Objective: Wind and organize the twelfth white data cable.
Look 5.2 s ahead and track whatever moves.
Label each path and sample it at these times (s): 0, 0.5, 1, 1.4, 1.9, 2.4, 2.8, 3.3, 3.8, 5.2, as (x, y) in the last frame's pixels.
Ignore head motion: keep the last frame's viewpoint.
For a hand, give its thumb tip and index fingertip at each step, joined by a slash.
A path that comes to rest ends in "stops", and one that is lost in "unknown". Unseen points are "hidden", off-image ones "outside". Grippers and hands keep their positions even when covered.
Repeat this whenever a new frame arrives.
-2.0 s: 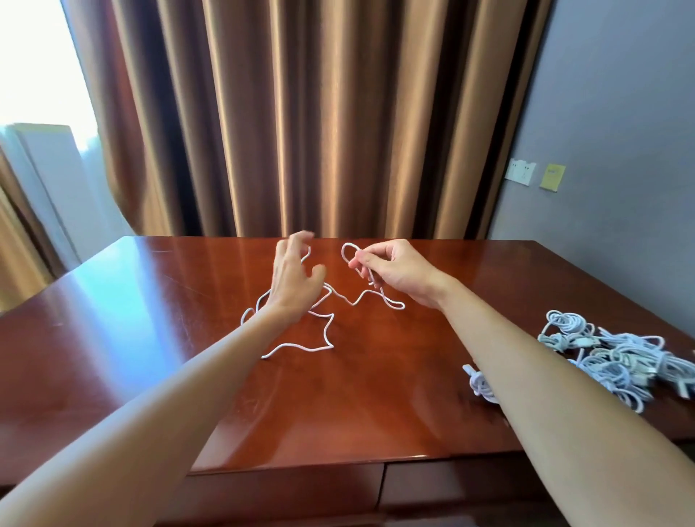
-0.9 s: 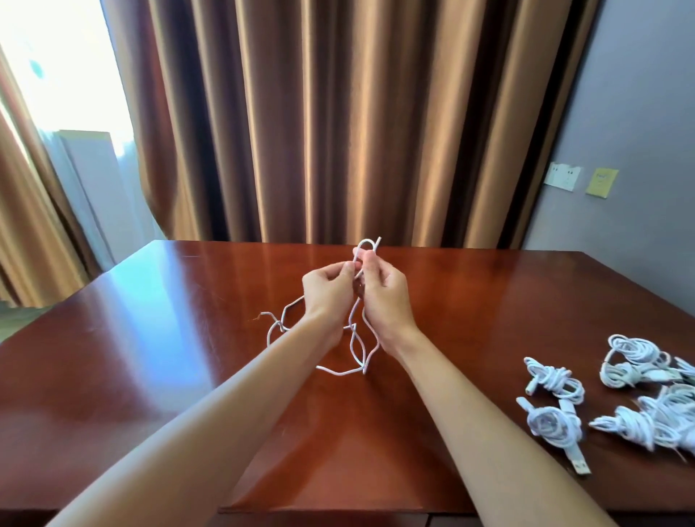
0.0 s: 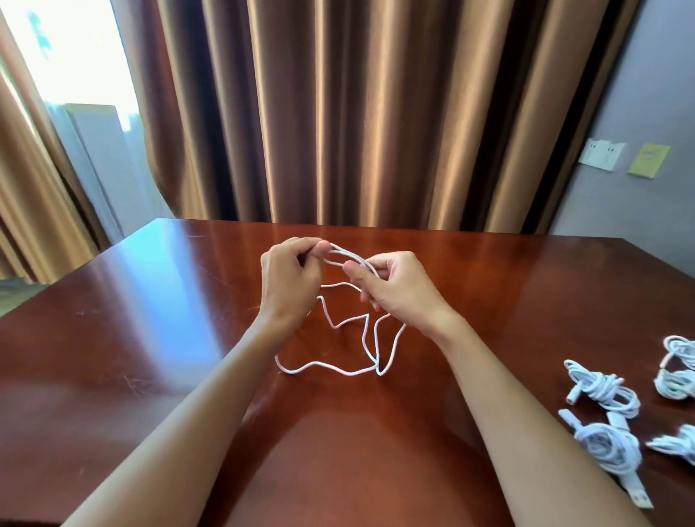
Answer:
white data cable: (350, 285) (378, 262) (369, 306) (357, 253) (379, 270) (376, 298) (357, 265) (367, 266) (371, 293) (371, 299)
left hand: (321, 241)/(329, 245) (375, 283)/(384, 279) (374, 269)/(384, 257) (335, 246)/(346, 246) (375, 283)/(386, 284) (370, 279)/(387, 269) (335, 256)/(341, 253) (372, 288)/(385, 287) (355, 268)/(365, 268) (360, 273)/(372, 276)
right hand: (344, 263)/(355, 289) (360, 246)/(360, 253) (361, 277)/(366, 301) (347, 262)/(361, 271) (360, 251)/(348, 264) (364, 300)/(357, 311) (342, 273)/(355, 286) (363, 262)/(349, 275) (351, 285)/(350, 301) (351, 307)/(365, 316)

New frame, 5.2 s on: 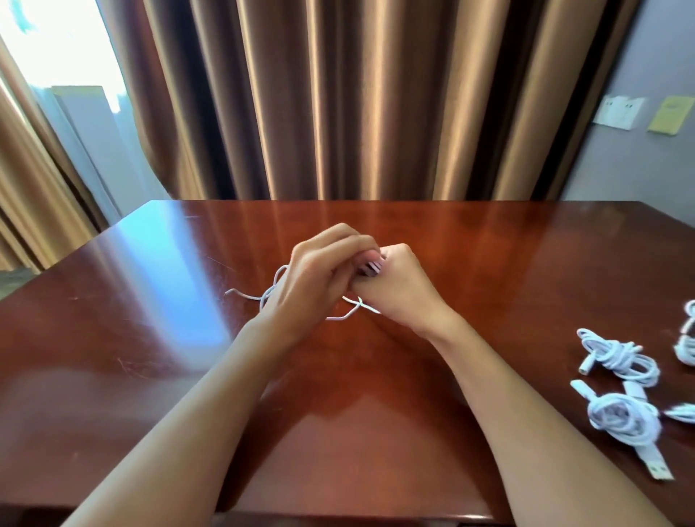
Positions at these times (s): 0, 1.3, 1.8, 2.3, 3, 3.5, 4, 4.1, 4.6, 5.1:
white data cable: (369, 272) (371, 272) (341, 272) (323, 264) (345, 282) (334, 261) (378, 254) (381, 253) (346, 280) (353, 280)
left hand: (357, 245)/(369, 247) (354, 254)/(386, 249) (322, 222)/(339, 266) (316, 220)/(329, 248) (346, 228)/(337, 273) (315, 231)/(318, 260) (367, 247)/(382, 254) (352, 243)/(354, 246) (364, 243)/(339, 274) (334, 221)/(322, 277)
right hand: (349, 281)/(364, 291) (344, 279)/(338, 290) (317, 281)/(323, 293) (333, 255)/(317, 263) (345, 255)/(334, 278) (309, 268)/(327, 277) (356, 232)/(336, 246) (360, 232)/(345, 253) (332, 307)/(322, 300) (329, 293)/(339, 304)

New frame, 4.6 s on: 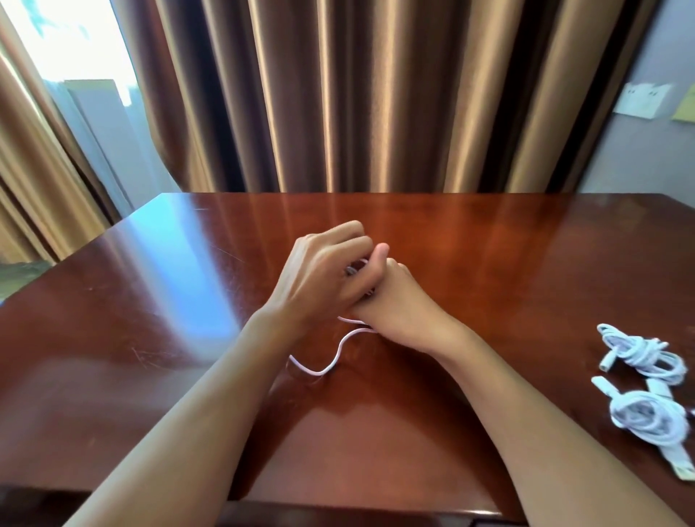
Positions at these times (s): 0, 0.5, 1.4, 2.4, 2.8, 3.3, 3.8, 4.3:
white data cable: (358, 272) (366, 272) (354, 255) (383, 270) (373, 276) (343, 267) (355, 254) (361, 260)
left hand: (378, 233)/(352, 266) (347, 211)/(334, 269) (336, 244)/(344, 258) (386, 235)/(390, 250) (363, 221)/(367, 277) (322, 207)/(330, 260) (345, 216)/(363, 249) (359, 211)/(374, 234)
right hand: (344, 299)/(334, 292) (341, 285)/(351, 297) (344, 250)/(355, 214) (345, 283)/(350, 292) (342, 303)/(344, 302) (338, 255)/(331, 272) (370, 232)/(354, 256) (373, 229)/(367, 264)

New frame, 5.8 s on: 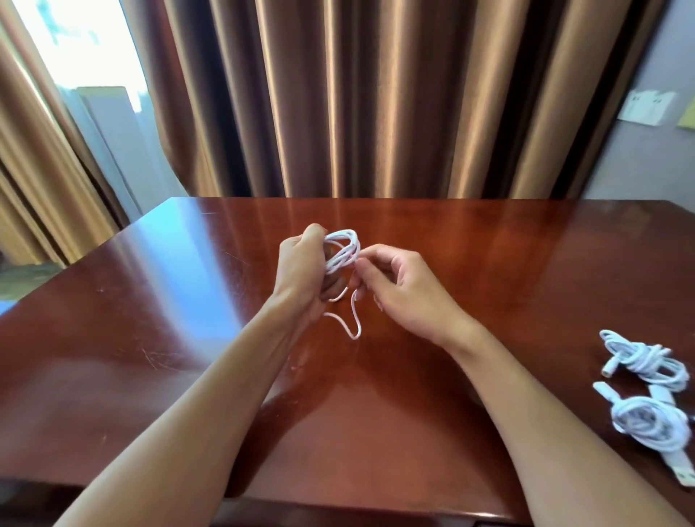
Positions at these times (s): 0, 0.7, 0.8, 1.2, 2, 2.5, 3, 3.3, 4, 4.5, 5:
white data cable: (342, 253) (373, 273) (379, 270) (351, 254) (369, 279) (333, 242) (375, 286) (352, 252) (372, 282) (339, 251) (373, 259)
left hand: (324, 240)/(335, 253) (360, 232)/(359, 277) (367, 231)/(369, 277) (310, 215)/(324, 275) (360, 227)/(341, 282) (298, 203)/(312, 258) (372, 234)/(348, 287) (316, 203)/(327, 269) (366, 230)/(343, 284) (302, 209)/(313, 265) (352, 217)/(351, 277)
right hand: (355, 259)/(346, 268) (372, 239)/(376, 244) (372, 239)/(374, 241) (347, 269)/(338, 283) (371, 248)/(377, 250) (330, 294)/(330, 297) (388, 247)/(380, 235) (350, 274)/(344, 276) (380, 255)/(378, 250) (341, 281)/(345, 291) (379, 270)/(361, 261)

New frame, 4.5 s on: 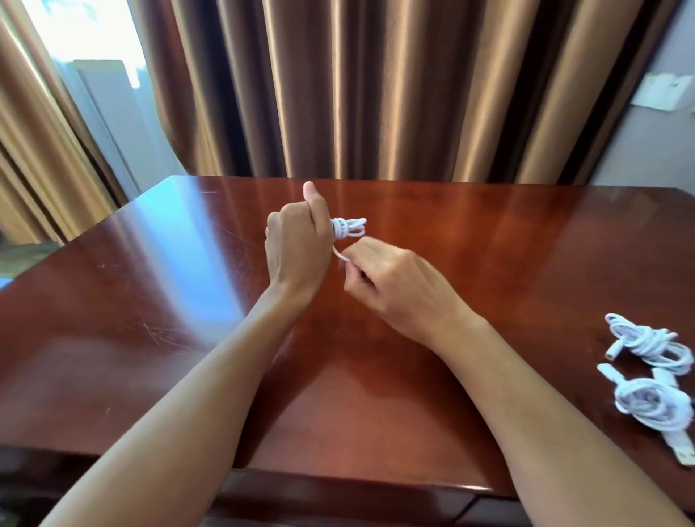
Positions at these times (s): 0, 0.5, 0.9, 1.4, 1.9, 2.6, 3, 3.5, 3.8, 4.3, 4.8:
white data cable: (344, 228) (378, 238) (331, 222) (346, 241) (384, 280) (348, 239) (386, 255) (343, 225) (354, 252) (369, 272) (391, 259)
left hand: (307, 185)/(318, 242) (359, 194)/(356, 256) (292, 194)/(308, 242) (315, 198)/(328, 249) (386, 236)/(360, 283) (322, 203)/(330, 252) (375, 215)/(377, 269) (313, 200)/(324, 249) (348, 218)/(333, 257) (372, 243)/(351, 272) (386, 249)/(370, 269)
right hand: (346, 258)/(349, 270) (384, 250)/(366, 240) (347, 267)/(356, 277) (349, 243)/(353, 262) (416, 206)/(416, 217) (356, 240)/(359, 245) (395, 227)/(384, 227) (344, 272)/(358, 284) (351, 266)/(358, 263) (364, 261)/(379, 254) (408, 222)/(405, 221)

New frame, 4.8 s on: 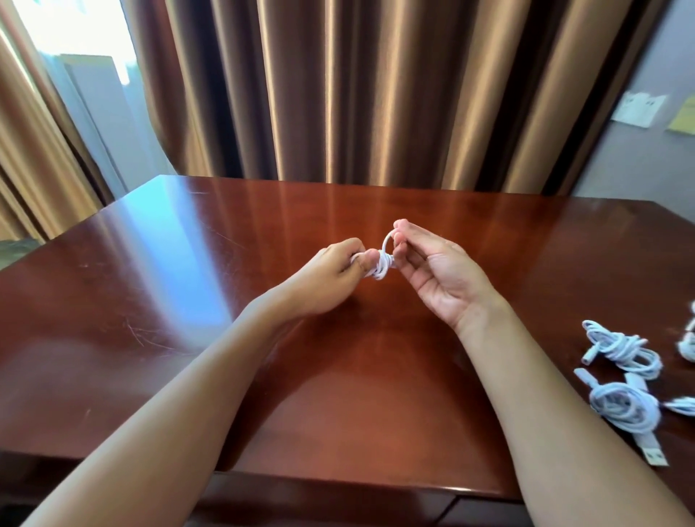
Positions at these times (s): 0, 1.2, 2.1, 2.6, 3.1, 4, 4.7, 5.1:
white data cable: (379, 264) (376, 261) (381, 255) (383, 264) (419, 252) (389, 338) (407, 332) (389, 327)
left hand: (375, 254)/(358, 273) (359, 249)/(373, 243) (366, 246)/(372, 237) (343, 242)/(348, 245) (368, 244)/(365, 249) (370, 342)/(352, 333) (366, 313)/(394, 297) (356, 308)/(390, 304)
right hand: (396, 227)/(393, 226) (385, 238)/(377, 237) (385, 241)/(390, 235) (377, 233)/(370, 238) (406, 248)/(406, 239) (385, 316)/(378, 322) (412, 308)/(381, 316) (408, 328)/(383, 308)

